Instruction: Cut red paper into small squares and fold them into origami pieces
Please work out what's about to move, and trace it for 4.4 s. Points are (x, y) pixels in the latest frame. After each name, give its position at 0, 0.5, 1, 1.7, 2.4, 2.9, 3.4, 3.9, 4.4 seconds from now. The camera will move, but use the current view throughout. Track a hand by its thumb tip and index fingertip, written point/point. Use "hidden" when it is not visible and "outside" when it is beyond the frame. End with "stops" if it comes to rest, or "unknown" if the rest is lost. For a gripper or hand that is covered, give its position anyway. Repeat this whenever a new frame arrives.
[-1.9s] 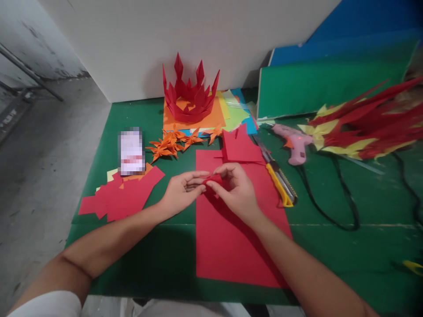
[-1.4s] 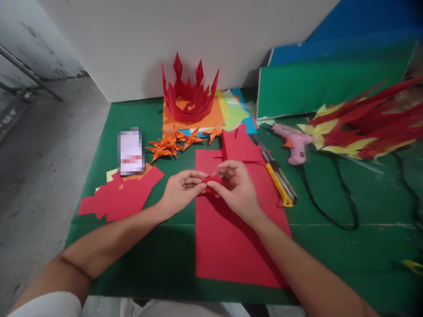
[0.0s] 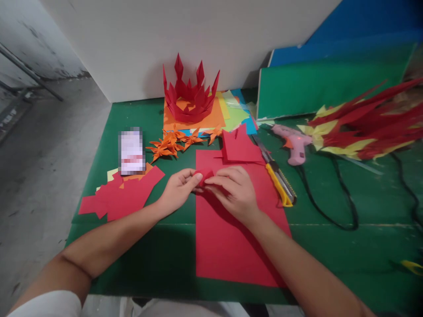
left hand: (207, 173)/(200, 178) (206, 175)/(201, 175) (208, 178)/(206, 179) (206, 184)/(205, 184) (206, 185)/(205, 170) (206, 181)/(205, 182) (204, 180)/(195, 171) (202, 180)/(193, 177) (205, 190)/(202, 185)
right hand: (209, 183)/(206, 183) (210, 182)/(206, 183) (212, 179)/(211, 180) (211, 181)/(213, 184) (210, 179)/(213, 182) (209, 180)/(214, 183) (209, 189)/(212, 185) (207, 194)/(213, 186) (202, 198)/(211, 191)

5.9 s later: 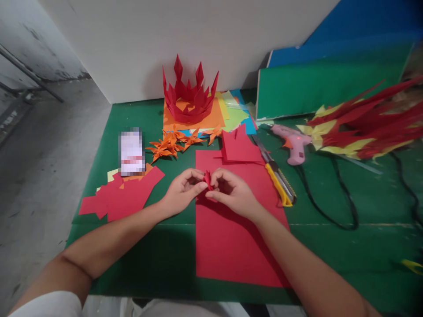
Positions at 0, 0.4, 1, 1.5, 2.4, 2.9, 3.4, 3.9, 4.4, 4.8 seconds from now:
left hand: (208, 185)/(201, 181) (207, 183)/(202, 179) (201, 181)/(202, 179) (206, 185)/(202, 184) (208, 182)/(204, 181) (207, 182)/(201, 185) (208, 182)/(203, 184) (209, 186)/(208, 189) (207, 182)/(202, 180) (202, 180)/(205, 181)
right hand: (205, 193)/(214, 187) (208, 185)/(212, 186) (214, 180)/(211, 181) (210, 183)/(210, 184) (207, 183)/(214, 185) (204, 185)/(213, 188) (206, 184)/(215, 187) (208, 184)/(215, 186) (209, 183)/(219, 186) (210, 178)/(216, 186)

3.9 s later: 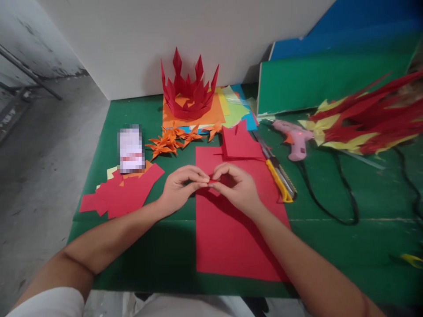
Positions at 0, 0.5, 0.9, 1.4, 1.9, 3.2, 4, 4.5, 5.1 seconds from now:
small folded red origami piece: (212, 181) (208, 177) (206, 179) (208, 175) (204, 177) stops
left hand: (209, 182)/(208, 186) (207, 179)/(202, 176) (201, 176)/(205, 177) (204, 173)/(202, 168) (204, 172)/(204, 168) (208, 182)/(212, 174) (208, 181)/(210, 177) (206, 178)/(205, 171) (207, 180)/(208, 173)
right hand: (208, 180)/(215, 183) (209, 179)/(219, 183) (210, 175)/(216, 182) (209, 176)/(216, 173) (209, 180)/(207, 175) (208, 175)/(214, 183) (206, 176)/(214, 183) (208, 176)/(213, 172) (207, 176)/(215, 186)

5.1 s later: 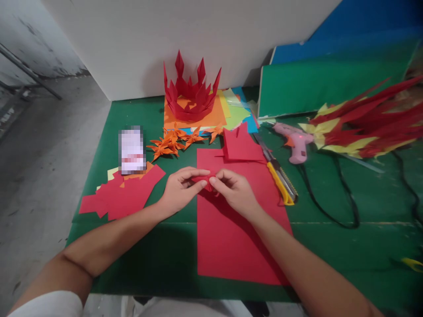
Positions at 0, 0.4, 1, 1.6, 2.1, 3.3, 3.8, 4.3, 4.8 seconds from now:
left hand: (209, 182)/(210, 175) (211, 183)/(211, 175) (208, 181)/(199, 167) (206, 184)/(197, 166) (208, 184)/(200, 171) (210, 182)/(208, 175) (207, 182)/(208, 173) (207, 184)/(202, 170) (205, 190)/(201, 171)
right hand: (208, 178)/(217, 188) (208, 179)/(218, 190) (206, 185)/(214, 192) (211, 179)/(209, 168) (211, 178)/(208, 172) (212, 178)/(208, 182) (212, 178)/(205, 181) (210, 181)/(212, 178) (208, 181)/(210, 186)

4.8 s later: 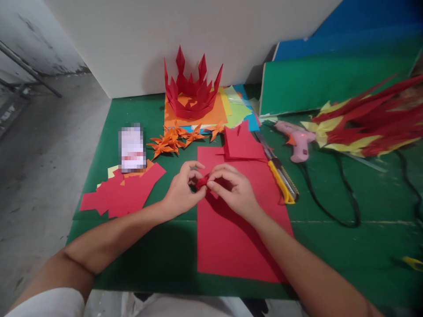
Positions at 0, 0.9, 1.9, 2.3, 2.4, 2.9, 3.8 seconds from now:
left hand: (206, 188)/(201, 169) (210, 185)/(198, 168) (210, 179)/(197, 165) (210, 181)/(196, 168) (211, 181)/(196, 168) (208, 179)/(194, 168) (206, 185)/(196, 172)

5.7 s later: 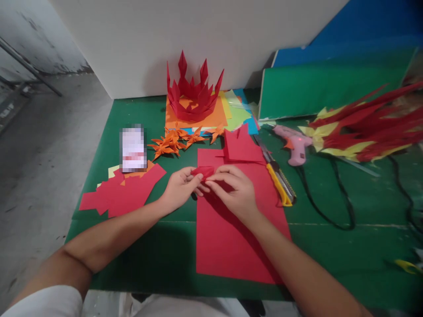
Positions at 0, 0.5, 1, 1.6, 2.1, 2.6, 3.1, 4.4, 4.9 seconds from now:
small folded red origami piece: (204, 173) (206, 175) (206, 175) (206, 175) (205, 175) (209, 176) (210, 179) (206, 180) (206, 181)
left hand: (212, 174)/(204, 176) (210, 177)/(207, 180) (212, 181)/(207, 182) (212, 180)/(207, 179) (213, 180)/(201, 173) (210, 188)/(205, 172) (210, 180)/(202, 180) stops
right hand: (211, 179)/(208, 181) (212, 178)/(215, 184) (210, 178)/(217, 183) (210, 179)/(214, 174) (209, 180)/(210, 176) (208, 180)/(209, 171) (212, 176)/(217, 176) (211, 183)/(207, 183) (213, 184)/(207, 186)

